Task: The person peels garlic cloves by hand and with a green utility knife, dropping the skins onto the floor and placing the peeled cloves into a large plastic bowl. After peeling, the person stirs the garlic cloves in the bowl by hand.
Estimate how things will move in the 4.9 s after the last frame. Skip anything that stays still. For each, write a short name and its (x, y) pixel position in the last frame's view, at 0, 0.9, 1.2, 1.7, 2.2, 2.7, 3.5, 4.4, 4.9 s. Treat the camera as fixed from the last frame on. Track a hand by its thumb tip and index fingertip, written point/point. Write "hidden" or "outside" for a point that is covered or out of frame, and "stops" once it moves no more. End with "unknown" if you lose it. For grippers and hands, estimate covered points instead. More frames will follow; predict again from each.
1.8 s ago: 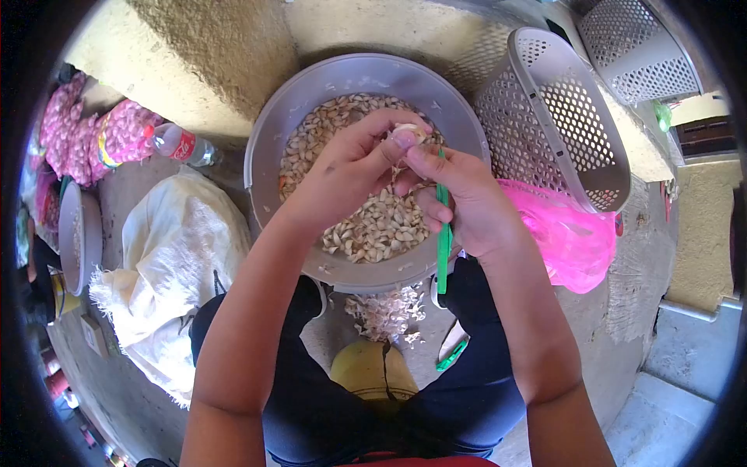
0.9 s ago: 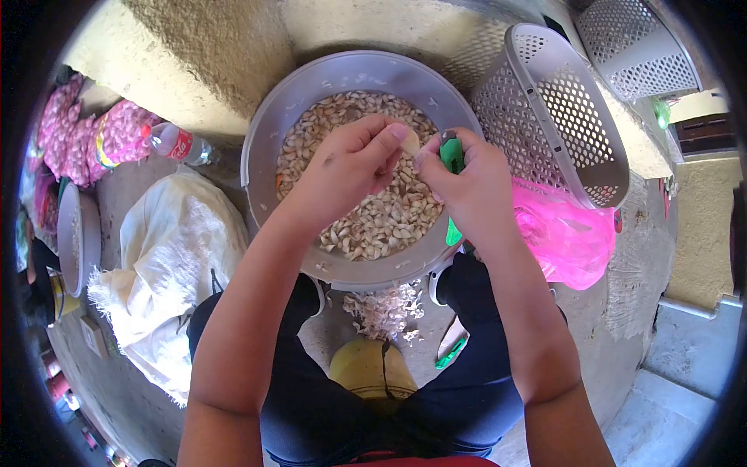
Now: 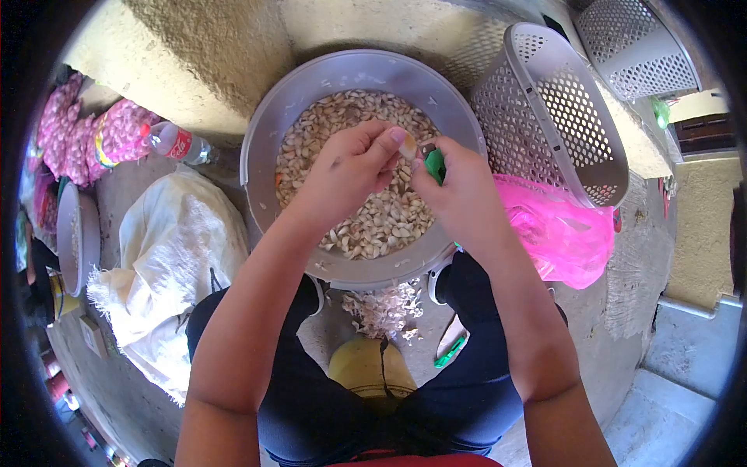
green utility knife: (438, 173) (438, 169) (440, 170) (462, 196) (451, 177) (450, 175) (459, 212) (458, 198) (450, 207)
garlic clove: (406, 145) (410, 151) (410, 159) (407, 142) (410, 155) (404, 150) (384, 139) (406, 156) (394, 129)
left hand: (398, 129)/(410, 146) (404, 136)/(421, 154) (404, 142)/(418, 159) (395, 124)/(415, 141) (400, 140)/(413, 163) (389, 137)/(405, 159) (375, 121)/(401, 145) (418, 168)/(409, 155) (395, 129)/(413, 124)
right hand: (415, 171)/(427, 162) (414, 174)/(426, 152) (414, 173)/(423, 158) (419, 161)/(421, 153) (421, 168)/(432, 164) (425, 161)/(434, 152) (424, 169)/(430, 174) (421, 148)/(423, 153) (428, 143)/(423, 149)

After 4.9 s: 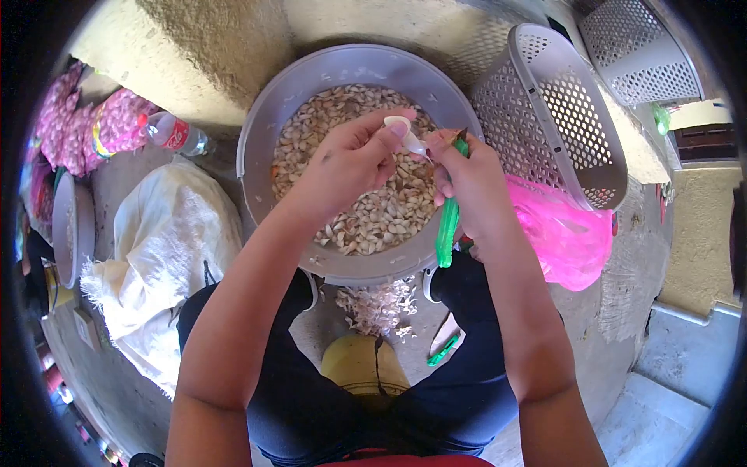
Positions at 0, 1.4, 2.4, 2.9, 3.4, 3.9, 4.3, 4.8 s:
green utility knife: (451, 204) (458, 219) (465, 198) (452, 188) (431, 175) (418, 182) (437, 168) (442, 174)
garlic clove: (397, 124) (402, 152) hidden hidden hidden hidden hidden hidden
garlic clove: hidden hidden (372, 179) (374, 188) (387, 146) (393, 149) (390, 154) (392, 158)
left hand: (398, 124)/(416, 119) (402, 179)/(408, 137) (388, 130)/(396, 132) (391, 126)/(410, 149) (378, 116)/(396, 147) (384, 117)/(392, 156) (386, 116)/(401, 146) (395, 120)/(413, 147)
right hand: (431, 139)/(425, 145) (422, 162)/(417, 167) (419, 165)/(420, 147) (409, 149)/(413, 141) (390, 172)/(398, 158) (384, 189)/(399, 167) (400, 161)/(407, 150) (404, 173)/(412, 161)

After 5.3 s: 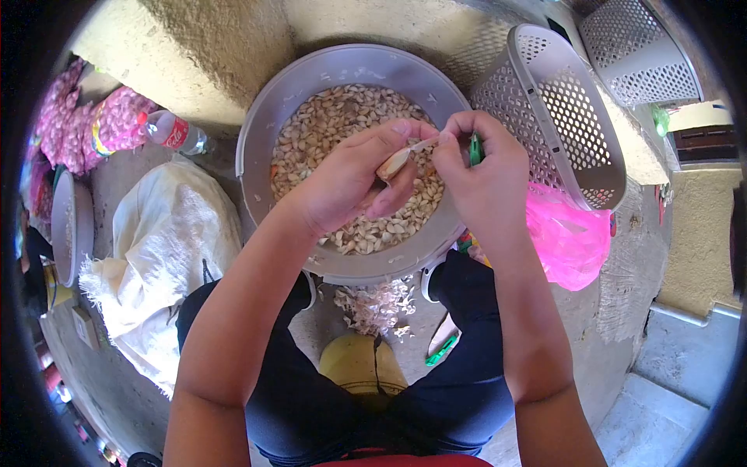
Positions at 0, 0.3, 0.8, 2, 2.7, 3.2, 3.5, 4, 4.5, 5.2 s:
green utility knife: (475, 154) (458, 175) (458, 199) (447, 197) (441, 199) (442, 194) (437, 199) (436, 207) (445, 211) (437, 207)
garlic clove: (393, 165) (388, 164) (407, 150) (411, 151) (417, 143) (411, 144) (408, 138) (402, 153) (403, 165) (396, 147)
left hand: (402, 121)/(438, 141) (395, 115)/(430, 148) (387, 113)/(407, 149) (399, 161)/(393, 152) (405, 145)/(399, 148) (408, 143)/(406, 150) (403, 136)/(403, 148) (385, 134)/(382, 125) (405, 154)/(400, 149) (385, 134)/(384, 143)
right hand: (441, 138)/(450, 135) (410, 166)/(411, 143) (421, 139)/(419, 144) (417, 137)/(420, 138) (425, 129)/(420, 131) (418, 131)/(419, 128) (416, 131)/(417, 130) (402, 151)/(403, 154) (404, 154)/(403, 161) (399, 151)/(398, 164)

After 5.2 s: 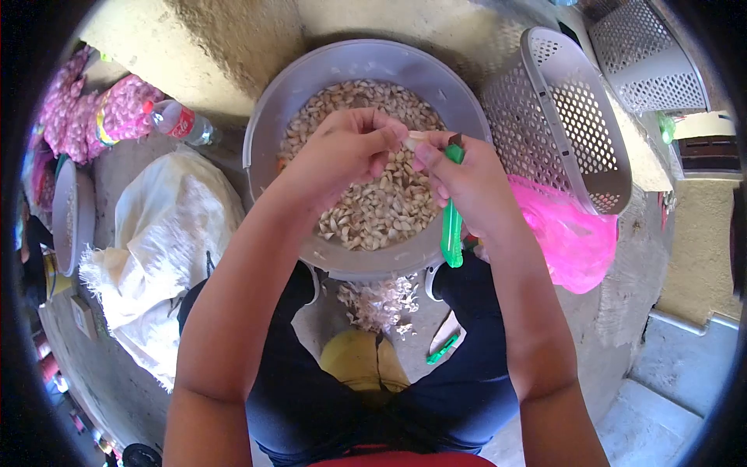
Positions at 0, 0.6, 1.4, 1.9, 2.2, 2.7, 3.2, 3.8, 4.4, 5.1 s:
green utility knife: (453, 204) (449, 199) (444, 199) (454, 198) (456, 204) (463, 210) (489, 211) (470, 209) hidden hidden
garlic clove: (413, 142) (405, 148) (413, 148) (412, 147) (412, 150) (426, 150) (440, 157) hidden hidden hidden
garlic clove: hidden hidden hidden hidden hidden hidden hidden hidden (362, 134) (389, 115)
left hand: (403, 128)/(401, 138) (405, 125)/(400, 133) (403, 124)/(396, 128) (407, 128)/(401, 133) (404, 129)/(394, 129) (391, 110)/(384, 114) (378, 112)/(371, 113) (419, 147)/(417, 143) (355, 107)/(360, 107) (388, 114)/(395, 104)
right hand: (416, 146)/(414, 160) (407, 157)/(402, 149) (401, 166)/(405, 147) (408, 159)/(409, 137) (408, 167)/(410, 143) (431, 149)/(414, 147) (451, 167)/(446, 167) (417, 170)/(422, 149) (404, 253)/(404, 245) (401, 241)/(402, 227)

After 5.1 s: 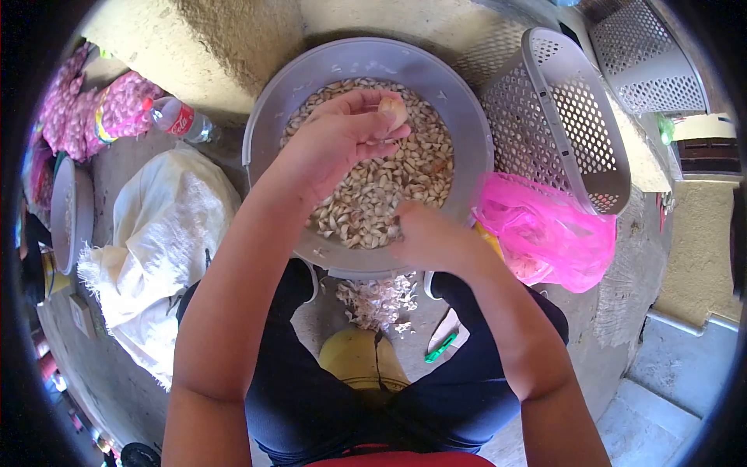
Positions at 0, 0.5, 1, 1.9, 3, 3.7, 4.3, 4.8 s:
green utility knife: hidden (456, 200) (452, 199) (468, 200) (469, 180) (470, 192) (436, 174) (465, 168)
garlic clove: (392, 113) (411, 134) (408, 136) (424, 129) (429, 146) (426, 146) (400, 114) (426, 130)
left hand: (392, 113)/(397, 102) (418, 148)/(412, 126) (422, 146)/(412, 133) (419, 122)/(425, 122) (433, 146)/(433, 145) (433, 147)/(434, 149) (399, 109)/(409, 110) (426, 133)/(428, 126)
right hand: (402, 239)/(403, 226) (424, 142)/(422, 136) (426, 141)/(428, 140) (429, 146)/(429, 134) (439, 158)/(438, 155) (437, 148)/(438, 166) (411, 167)/(423, 169) (437, 140)/(441, 143)

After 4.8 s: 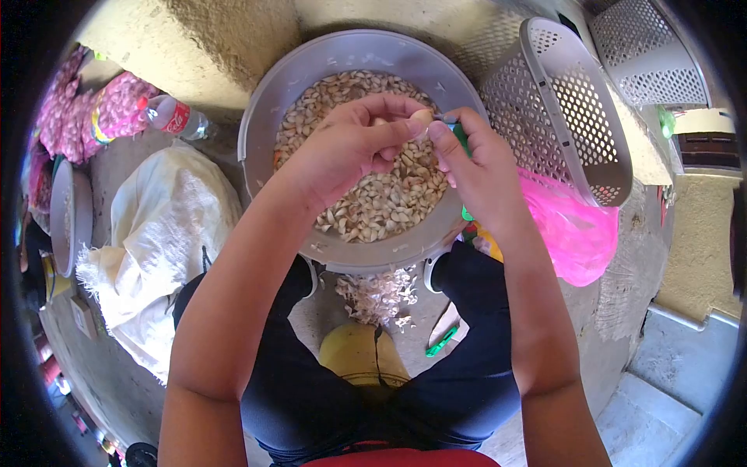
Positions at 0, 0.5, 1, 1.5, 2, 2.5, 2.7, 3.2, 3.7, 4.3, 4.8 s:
green utility knife: (462, 158) (464, 161) (465, 163) (465, 149) (447, 159) (464, 161) (464, 163) (467, 162) (450, 154) (466, 190) (465, 180)
garlic clove: (420, 119) (424, 118) (425, 121) (429, 126) (428, 119) (427, 115) (427, 115) (428, 119) (411, 107) (406, 104) (425, 124)
left hand: (420, 122)/(423, 115) (424, 129)/(425, 120) (424, 133)/(419, 122) (431, 138)/(423, 126) (431, 130)/(424, 116) (437, 127)/(425, 112) (434, 131)/(423, 112) (433, 135)/(419, 119) (402, 104)/(410, 111) (401, 99)/(409, 89) (423, 136)/(420, 114)
right hand: (432, 129)/(437, 132) (431, 129)/(443, 134) (431, 129)/(442, 140) (433, 132)/(446, 144) (418, 148)/(432, 152) (436, 127)/(441, 129) (439, 125)/(443, 131) (433, 131)/(444, 140) (422, 152)/(437, 150) (431, 129)/(431, 135) (425, 140)/(431, 152)

